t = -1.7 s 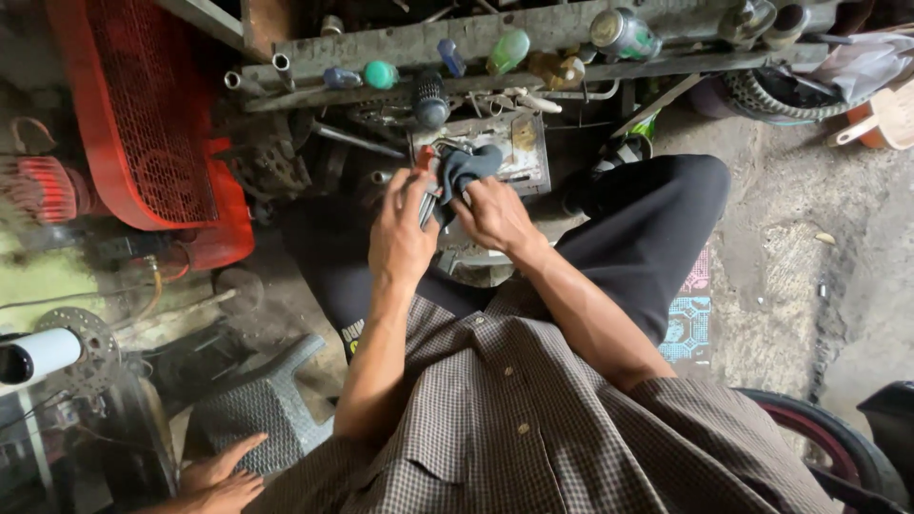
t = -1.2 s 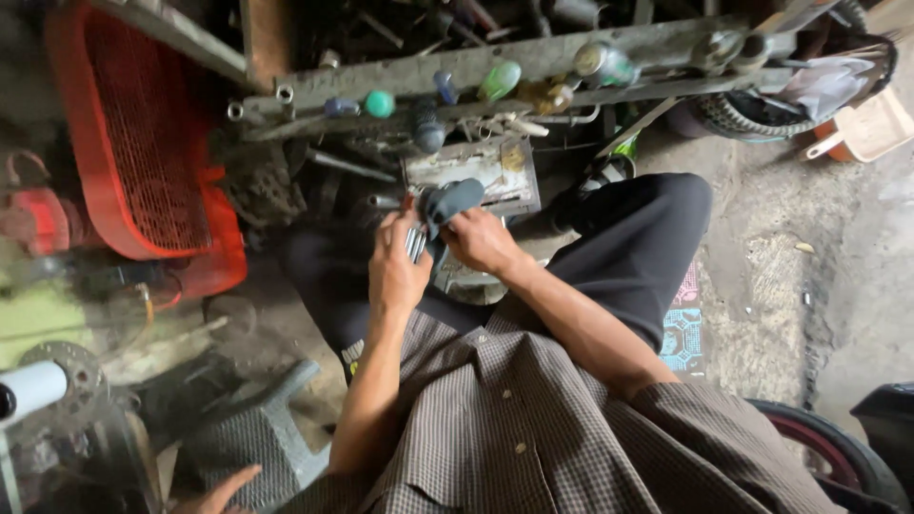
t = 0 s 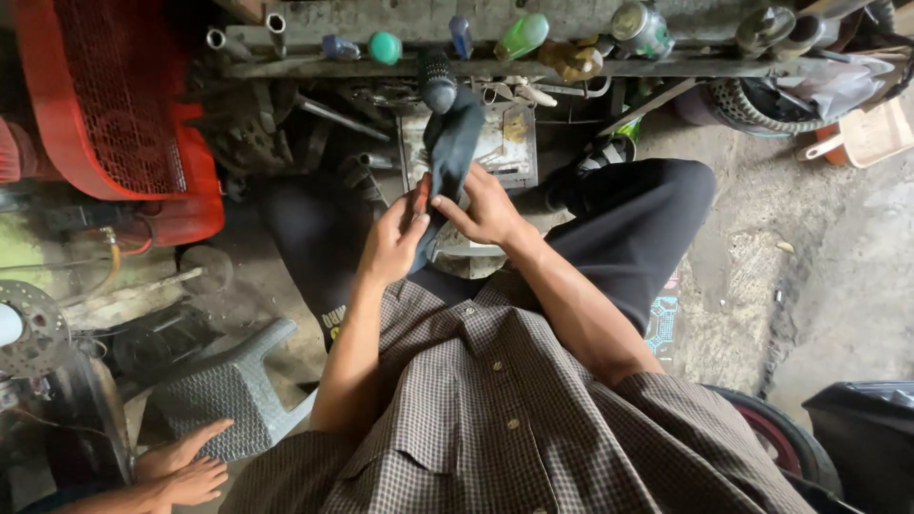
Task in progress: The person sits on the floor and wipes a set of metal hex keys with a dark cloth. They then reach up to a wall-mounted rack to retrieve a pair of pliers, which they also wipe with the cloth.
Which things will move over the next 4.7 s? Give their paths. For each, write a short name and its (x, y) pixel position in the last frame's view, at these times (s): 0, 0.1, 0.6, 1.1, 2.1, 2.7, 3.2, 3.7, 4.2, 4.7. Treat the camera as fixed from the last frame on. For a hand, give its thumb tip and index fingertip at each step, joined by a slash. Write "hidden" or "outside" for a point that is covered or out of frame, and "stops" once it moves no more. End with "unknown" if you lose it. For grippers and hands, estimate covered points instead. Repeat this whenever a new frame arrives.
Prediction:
hex key set in orange holder: (421, 197) (421, 197) (429, 172) (420, 180) (396, 176) (418, 185) (413, 183) (416, 194) (405, 191) (430, 201)
dark blue-grey cloth: (451, 150) (447, 164) (461, 176) (450, 177) (456, 164) (470, 159) (470, 150) (457, 160) stops
left hand: (426, 216)/(427, 193) (425, 218)/(424, 190) (424, 198)/(417, 169) (417, 202)/(413, 176) (411, 194)/(405, 169) (408, 190)/(425, 174) (399, 202)/(392, 162) (422, 205)/(396, 162) (405, 200)/(387, 172) (423, 216)/(394, 158)
right hand: (438, 200)/(439, 175) (437, 200)/(438, 177) (476, 164)/(463, 165) (458, 166)/(455, 178) (443, 193)/(441, 185) (444, 187)/(442, 173) (457, 175)/(458, 171) (451, 193)/(443, 188) stops

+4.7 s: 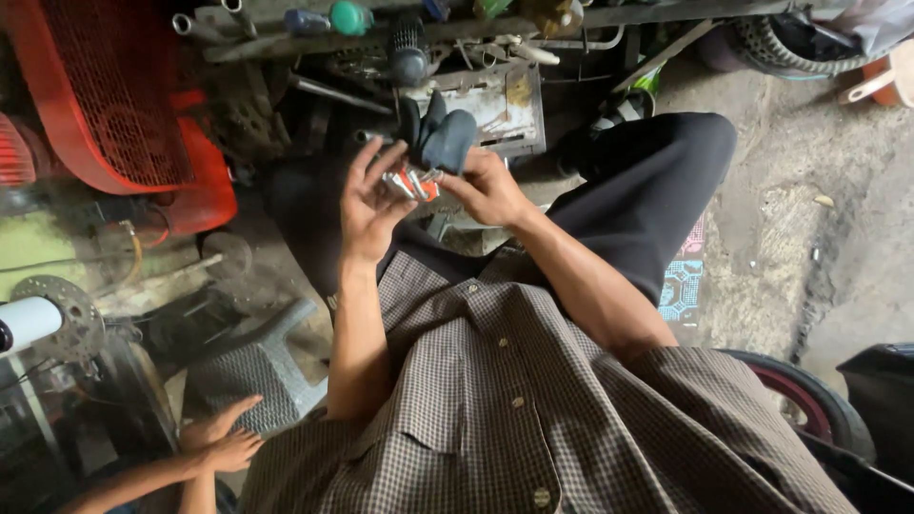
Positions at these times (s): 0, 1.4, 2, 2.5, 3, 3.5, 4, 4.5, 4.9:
hex key set in orange holder: (420, 186) (396, 158) (416, 156) (377, 144) (310, 171) (428, 184) (425, 159) (416, 163) (344, 171)
dark blue-grey cloth: (441, 137) (449, 155) (454, 135) (441, 145) (506, 156) (447, 173) (449, 144) (449, 176) (469, 164)
left hand: (413, 203)/(380, 143) (406, 170)/(396, 149) (412, 174)/(398, 145) (373, 163)/(350, 146) (300, 191)/(287, 170) (413, 201)/(412, 170) (446, 184)/(416, 157) (428, 182)/(398, 154) (366, 184)/(330, 160)
right hand: (437, 179)/(431, 175) (438, 153)/(428, 158) (441, 151)/(434, 152) (453, 162)/(447, 161) (505, 138)/(509, 134) (451, 180)/(436, 180) (449, 165)/(436, 159) (443, 172)/(435, 178) (454, 173)/(474, 152)

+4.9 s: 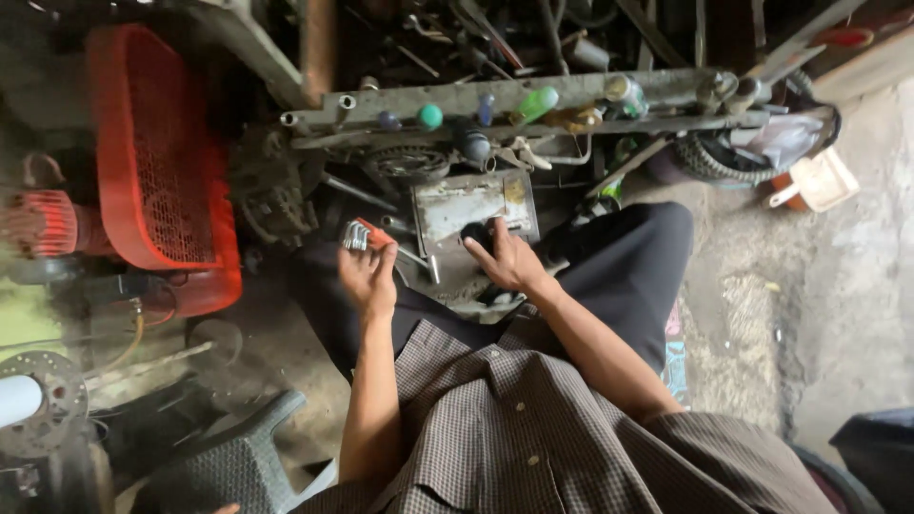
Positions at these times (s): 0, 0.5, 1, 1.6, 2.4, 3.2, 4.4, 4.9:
hex key set in orange holder: (374, 238) (363, 225) (467, 242) (456, 221) (596, 170) outside hidden outside
dark blue-grey cloth: (480, 236) (481, 267) (454, 242) (422, 212) (429, 221) (421, 229) stops
left hand: (393, 249)/(362, 230) (375, 242)/(346, 219) (467, 280)/(462, 236) (464, 237)/(437, 210) (427, 245)/(420, 226) (428, 232)/(429, 222) stops
right hand: (469, 242)/(483, 227) (474, 258)/(483, 239) (449, 213)/(439, 180) (449, 258)/(456, 207) (531, 182)/(577, 117) outside outside outside

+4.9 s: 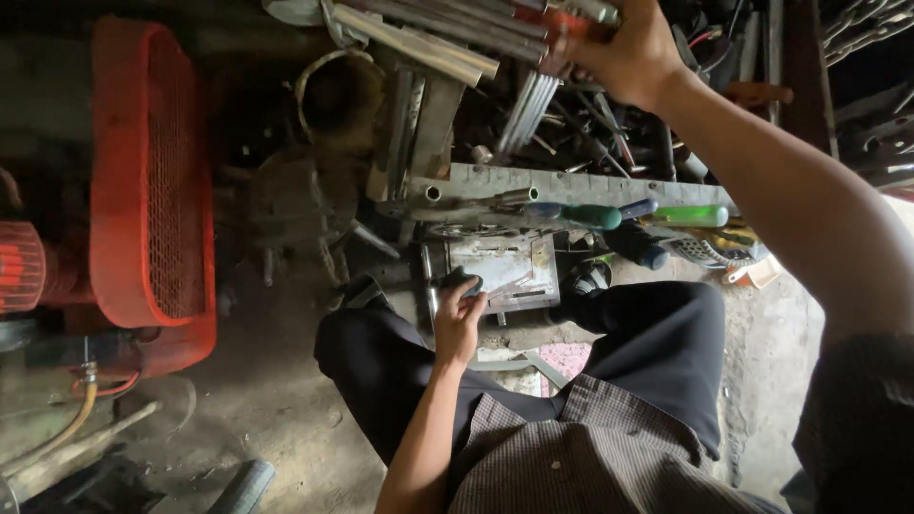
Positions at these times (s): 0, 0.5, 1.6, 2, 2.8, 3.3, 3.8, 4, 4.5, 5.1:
hex key set in orange holder: (557, 36) (580, 27) (577, 80) (569, 103) (477, 142) (468, 141) (478, 128) (478, 128) hidden hidden
dark blue-grey cloth: (461, 283) (461, 285) (462, 280) (461, 280) (462, 277) (460, 277) (457, 270) (465, 273) (512, 333) (509, 305)
left hand: (483, 296)/(477, 281) (486, 298)/(481, 285) (487, 297)/(482, 282) (486, 297)/(481, 283) (490, 291)/(486, 278) (490, 291)/(484, 278) (472, 283)/(451, 262) (473, 295)/(468, 290) (520, 323)/(522, 308) (518, 281)/(520, 266)
right hand: (559, 51)/(571, 5) (586, 41)/(606, 4) (588, 96)/(596, 55) (583, 111)/(578, 65) (480, 139)/(464, 72) (476, 141)/(470, 76) unknown

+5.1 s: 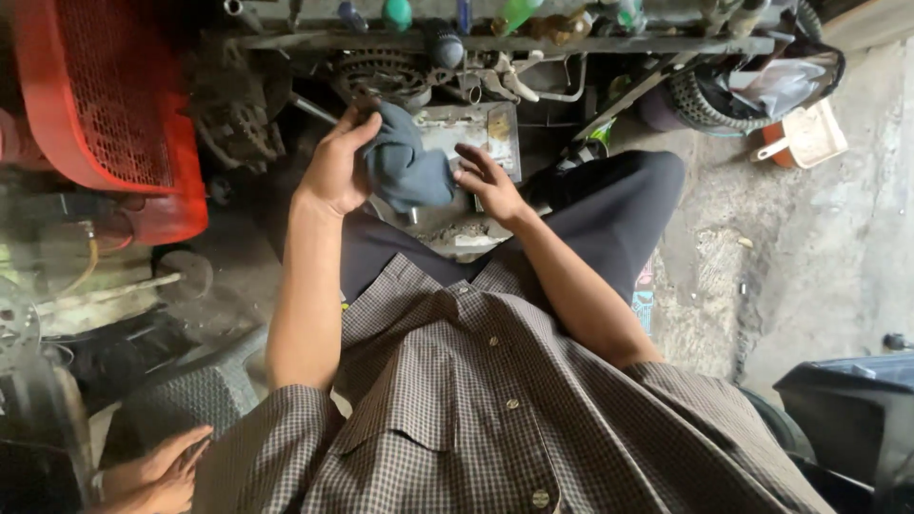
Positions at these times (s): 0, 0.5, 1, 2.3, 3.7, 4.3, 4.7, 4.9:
dark blue-grey cloth: (404, 163) (422, 190) (418, 193) (409, 177) (452, 145) (452, 152) (446, 132) (456, 131)
left hand: (371, 118)/(376, 102) (416, 153)/(422, 147) (380, 142)/(408, 154) (354, 141)/(384, 120) (367, 183)/(380, 150) (360, 151)/(351, 132) (355, 141)/(343, 117) (349, 138)/(341, 116)
right hand: (453, 176)/(452, 148) (431, 206)/(432, 157) (465, 163)/(460, 161) (465, 164)/(446, 158) (559, 111)/(567, 93) (552, 117)/(553, 101) (553, 120)/(555, 110) (562, 110)/(562, 103)

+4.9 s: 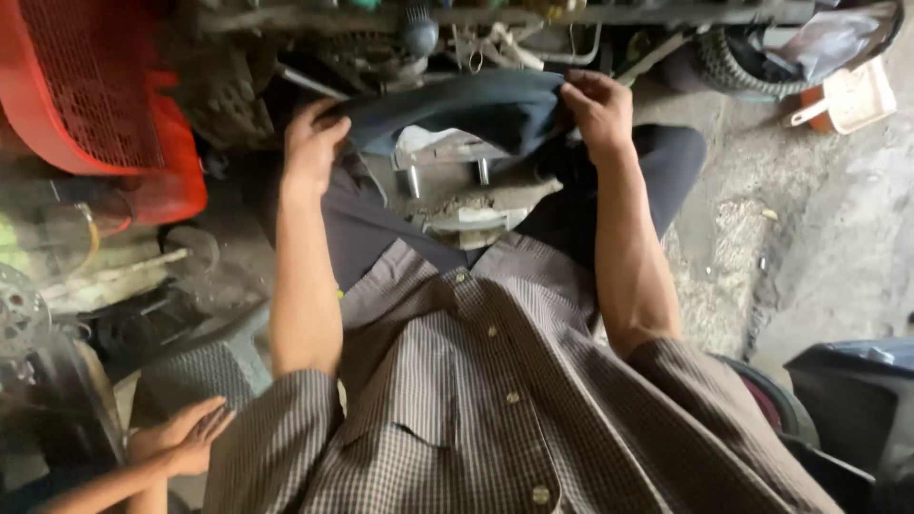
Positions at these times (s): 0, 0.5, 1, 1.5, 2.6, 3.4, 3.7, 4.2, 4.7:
dark blue-grey cloth: (454, 110) (452, 110) (451, 103) (451, 102) (445, 102) (454, 151) (456, 140) (431, 133) (454, 148)
left hand: (343, 122)/(334, 98) (325, 111)/(315, 93) (339, 108)/(339, 91) (353, 108)/(348, 89) (328, 89)/(327, 88) (445, 147)/(442, 147) (448, 148)/(445, 144) (414, 133)/(410, 131) (453, 176)/(452, 166)
right hand: (568, 83)/(567, 76) (577, 75)/(581, 70) (568, 78)/(569, 71) (565, 77)/(564, 64) (553, 67)/(559, 57) (462, 153)/(465, 126) (457, 155)/(461, 127) (452, 170)/(453, 143) (477, 120)/(457, 144)

